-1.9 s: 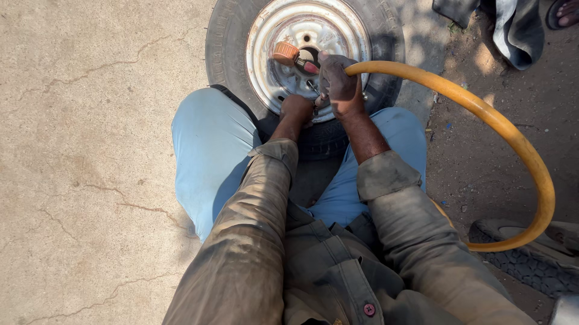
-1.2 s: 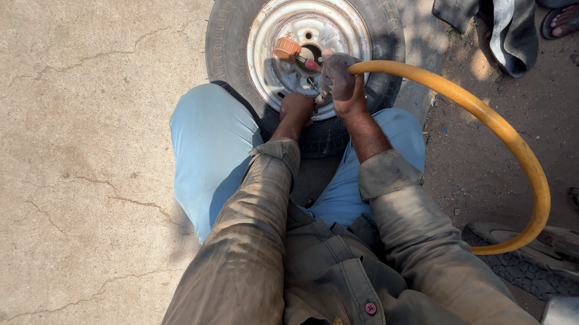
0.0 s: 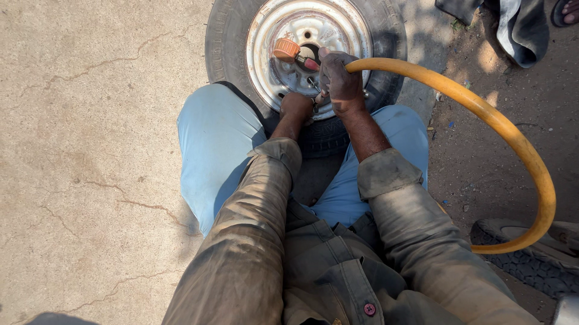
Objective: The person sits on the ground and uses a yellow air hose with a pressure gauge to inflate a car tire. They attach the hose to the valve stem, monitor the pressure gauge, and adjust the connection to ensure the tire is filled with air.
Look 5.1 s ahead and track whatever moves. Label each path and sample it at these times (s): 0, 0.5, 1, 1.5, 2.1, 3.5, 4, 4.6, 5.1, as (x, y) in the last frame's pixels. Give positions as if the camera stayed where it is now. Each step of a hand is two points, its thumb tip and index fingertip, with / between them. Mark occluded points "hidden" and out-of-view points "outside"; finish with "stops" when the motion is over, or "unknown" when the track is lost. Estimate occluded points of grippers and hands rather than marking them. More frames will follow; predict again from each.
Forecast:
yellow air hose: (506, 127) (507, 127) (507, 127) (507, 127) (502, 128) (502, 133) (497, 139) (497, 144) (550, 123)
left hand: (305, 111)/(305, 111) (306, 112)/(305, 111) (305, 113)/(305, 111) (305, 111)/(304, 110) (305, 112)/(304, 112) (312, 101)/(306, 110) (311, 107)/(308, 112) (314, 100)/(311, 108) (314, 81)/(312, 105)
right hand: (327, 49)/(329, 79) (326, 48)/(330, 78) (326, 50)/(330, 79) (324, 49)/(328, 78) (323, 51)/(328, 78) (323, 52)/(326, 75) (327, 53)/(330, 75) (338, 41)/(338, 71) (368, 22)/(365, 58)

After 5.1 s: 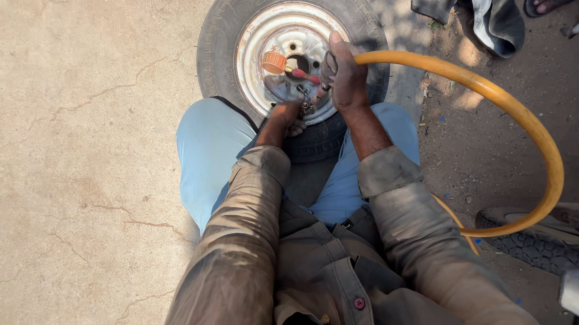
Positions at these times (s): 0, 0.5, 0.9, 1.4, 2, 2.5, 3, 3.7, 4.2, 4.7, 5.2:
yellow air hose: (518, 110) (506, 128) (514, 124) (507, 118) (499, 121) (504, 120) (497, 126) (500, 121) (499, 120) (501, 124) (503, 130)
left hand: (302, 94)/(303, 117) (303, 115)/(303, 127) (302, 115)/(301, 127) (303, 122)/(297, 130) (297, 120)/(301, 127) (301, 120)/(303, 132) (303, 118)/(298, 127) (304, 119)/(299, 129) (301, 116)/(300, 128) stops
right hand: (339, 36)/(341, 68) (319, 60)/(325, 86) (320, 68)/(327, 89) (313, 72)/(324, 96) (322, 73)/(327, 91) (318, 71)/(323, 93) (314, 68)/(316, 92) stops

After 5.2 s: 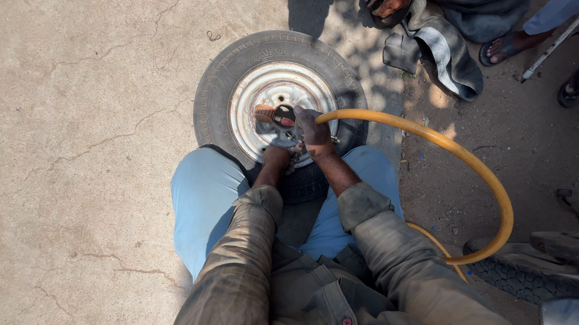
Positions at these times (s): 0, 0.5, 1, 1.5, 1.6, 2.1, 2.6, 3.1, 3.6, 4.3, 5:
yellow air hose: (470, 160) (470, 160) (471, 164) (474, 174) (473, 173) (470, 178) (469, 173) (464, 175) (458, 173) (458, 180) (456, 181)
pressure gauge with red handle: (285, 121) (285, 121) (285, 121) (287, 123) (289, 105) (293, 18) (273, 128) (283, 146) stops
left hand: (291, 151)/(292, 159) (292, 151)/(293, 161) (295, 149)/(282, 154) (286, 121)/(277, 114) (272, 109)/(268, 104) (293, 35)/(276, 30) (285, 138)/(275, 143) (291, 153)/(280, 154) (292, 152)/(286, 161) (292, 151)/(287, 158) (290, 148)/(291, 158)

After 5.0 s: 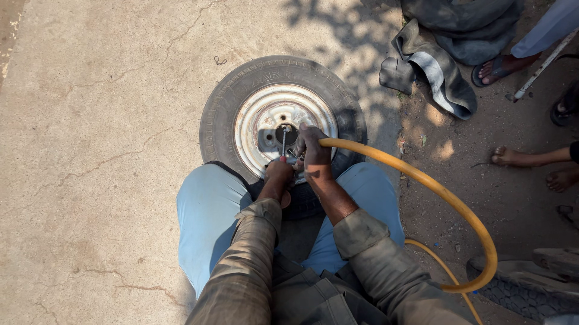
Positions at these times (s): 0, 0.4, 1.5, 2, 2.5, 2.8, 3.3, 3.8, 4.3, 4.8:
yellow air hose: (451, 198) (456, 187) (459, 188) (457, 186) (451, 170) (449, 164) (444, 161) (445, 162) (454, 167) (467, 185)
pressure gauge with red handle: (283, 161) (284, 161) (284, 159) (284, 158) (280, 149) (274, 143) (279, 146) (285, 154) (284, 150) (290, 136)
left hand: (290, 165)/(291, 174) (294, 167)/(291, 175) (295, 165)/(293, 174) (290, 160)/(292, 173) (288, 158)/(277, 161) (277, 152)/(271, 152) (288, 154)/(281, 155) (291, 161)/(282, 163) (286, 158)/(279, 150) (297, 151)/(297, 148)
right hand: (302, 127)/(303, 146) (302, 124)/(306, 145) (304, 121)/(307, 142) (300, 122)/(306, 143) (310, 124)/(315, 147) (320, 124)/(324, 146) (310, 123)/(313, 139) (307, 122)/(312, 140) (315, 124)/(318, 142) (311, 128)/(316, 148)

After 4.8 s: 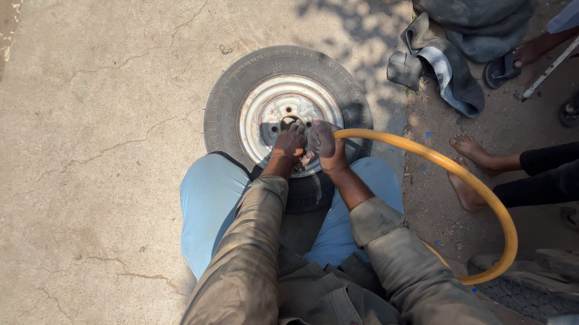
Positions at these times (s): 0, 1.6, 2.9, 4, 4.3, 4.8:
yellow air hose: (472, 181) (471, 191) (481, 159) (475, 144) (469, 146) (469, 159)
pressure gauge with red handle: (294, 131) (288, 169) (286, 155) stops
right hand: (317, 121)/(321, 141) (312, 127)/(316, 146) (326, 107)/(330, 128) (318, 114)/(327, 132) (310, 116)/(320, 134) (308, 117)/(319, 137)

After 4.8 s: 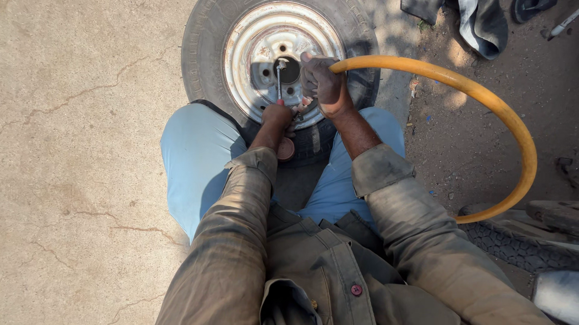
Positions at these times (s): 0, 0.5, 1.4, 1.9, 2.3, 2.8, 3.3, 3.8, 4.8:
yellow air hose: (496, 105) (498, 115) (491, 110) (502, 106) (498, 116) (496, 117) (485, 122) (485, 131) (493, 125)
right hand: (308, 55)/(320, 81) (309, 57)/(320, 81) (314, 54)/(320, 74) (313, 46)/(320, 69) (308, 49)/(316, 73) (308, 50)/(314, 71) (301, 51)/(309, 74) (297, 55)/(305, 78) (308, 54)/(316, 77)

